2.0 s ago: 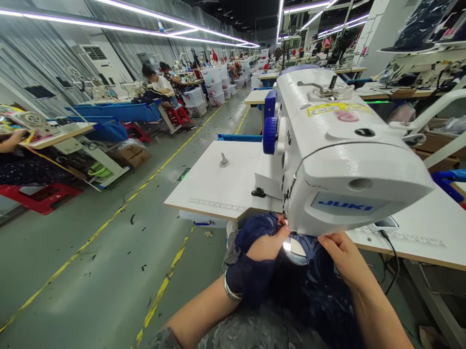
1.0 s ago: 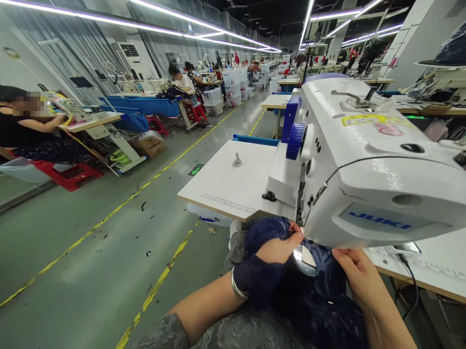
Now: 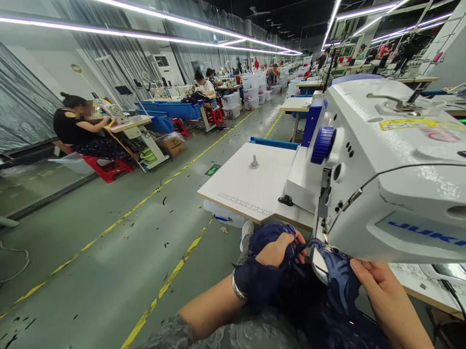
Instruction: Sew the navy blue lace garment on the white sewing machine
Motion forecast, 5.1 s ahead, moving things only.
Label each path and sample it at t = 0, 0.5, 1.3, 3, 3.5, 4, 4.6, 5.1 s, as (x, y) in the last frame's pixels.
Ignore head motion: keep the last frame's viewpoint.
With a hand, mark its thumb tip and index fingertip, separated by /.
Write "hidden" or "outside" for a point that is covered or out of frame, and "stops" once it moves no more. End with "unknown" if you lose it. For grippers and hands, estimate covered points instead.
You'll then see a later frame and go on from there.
navy blue lace garment: (309, 293) (316, 300) (330, 328) (328, 298) stops
left hand: (295, 240)/(306, 245) (302, 247)/(312, 261) (322, 296)/outside (319, 246)/(318, 246) (328, 251)/(317, 246) (331, 250)/(323, 250) (332, 249)/(329, 253) (332, 248)/(334, 249)
right hand: (352, 260)/(346, 246) (367, 286)/(369, 286) (327, 301)/(315, 299) (369, 231)/(366, 232) unknown

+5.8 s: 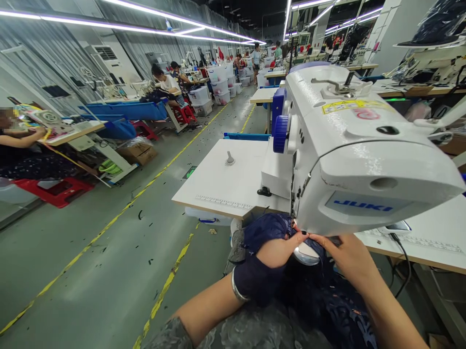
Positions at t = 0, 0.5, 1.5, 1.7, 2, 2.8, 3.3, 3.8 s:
navy blue lace garment: (304, 281) (307, 282) (306, 282) (306, 282) (308, 281) (294, 282) (291, 283) (297, 287)
left hand: (305, 234)/(305, 233) (299, 229)/(297, 228) (291, 229)/(292, 224) (292, 229)/(293, 225) (292, 227)/(293, 224) (262, 222)/(280, 230) (273, 226)/(283, 236) (274, 228)/(281, 243)
right hand: (315, 233)/(311, 231) (317, 232)/(308, 224) (325, 234)/(318, 224) (326, 234)/(319, 224) (325, 235)/(320, 230) (321, 237)/(317, 229) (323, 238)/(319, 224) (361, 292)/(358, 290)

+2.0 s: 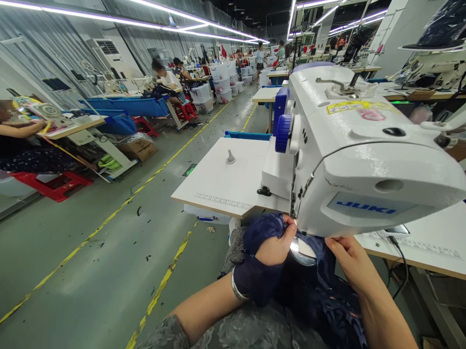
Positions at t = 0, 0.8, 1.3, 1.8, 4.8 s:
navy blue lace garment: (306, 281) (292, 281) (289, 282) (294, 287) (303, 279)
left hand: (292, 227)/(293, 224) (262, 221)/(279, 230) (273, 226)/(282, 236) (273, 228)/(280, 242) (302, 234)/(299, 230)
right hand: (325, 236)/(319, 231) (320, 238)/(316, 230) (322, 239)/(318, 225) (359, 293)/(355, 291) unknown

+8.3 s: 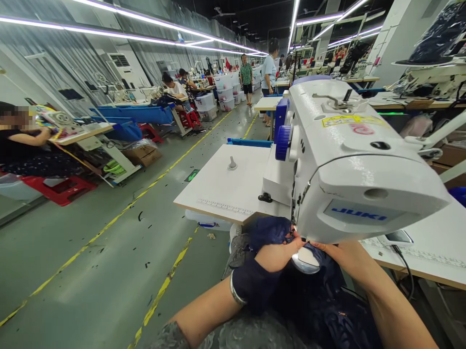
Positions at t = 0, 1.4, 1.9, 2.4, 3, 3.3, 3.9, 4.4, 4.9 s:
navy blue lace garment: (306, 288) (306, 288) (304, 288) (306, 289) (294, 285) (294, 288) (308, 293) (297, 295) (304, 303)
right hand: (311, 236)/(304, 225) (326, 242)/(319, 231) (326, 242)/(322, 239) (326, 242)/(320, 240) (323, 243)/(319, 236) (322, 243)/(317, 234) (326, 248)/(324, 247) (366, 330)/(360, 327) (331, 306)/(337, 318)

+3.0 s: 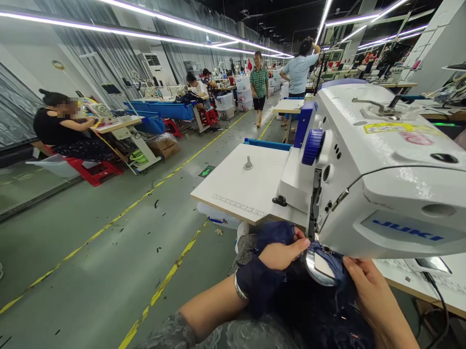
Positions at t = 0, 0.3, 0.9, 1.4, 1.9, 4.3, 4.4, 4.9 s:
navy blue lace garment: (307, 294) (307, 296) (324, 304) (309, 305) (315, 314) (316, 299) (317, 300) (321, 303)
left hand: (307, 237)/(304, 242) (300, 236)/(299, 241) (302, 238)/(295, 254) (265, 215)/(275, 233) (288, 251)/(306, 291) (318, 246)/(314, 239) (318, 246)/(315, 240) (321, 248)/(318, 247)
right hand: (342, 255)/(337, 248) (341, 255)/(336, 245) (347, 261)/(344, 259) outside (342, 323)/(349, 338) unknown

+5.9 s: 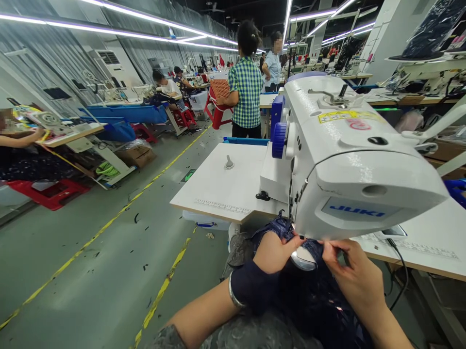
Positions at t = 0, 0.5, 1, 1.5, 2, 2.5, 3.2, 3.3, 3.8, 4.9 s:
navy blue lace garment: (302, 286) (302, 286) (304, 287) (304, 286) (304, 287) (304, 287) (304, 286) (303, 286) (292, 283) (290, 289)
left hand: (303, 238)/(299, 238) (304, 239)/(298, 235) (303, 237)/(300, 239) (297, 230)/(296, 232) (294, 228)/(294, 228) (293, 228)/(294, 226) (294, 229)/(293, 229) (295, 230)/(293, 229) (281, 220)/(286, 237) (259, 217)/(272, 227)
right hand: (325, 245)/(325, 245) (321, 253)/(312, 241) (309, 236)/(305, 230) (323, 239)/(314, 230) (323, 239)/(321, 246) (323, 239)/(315, 228) (322, 240)/(317, 234) (322, 240)/(317, 233) (321, 240)/(315, 230) unknown

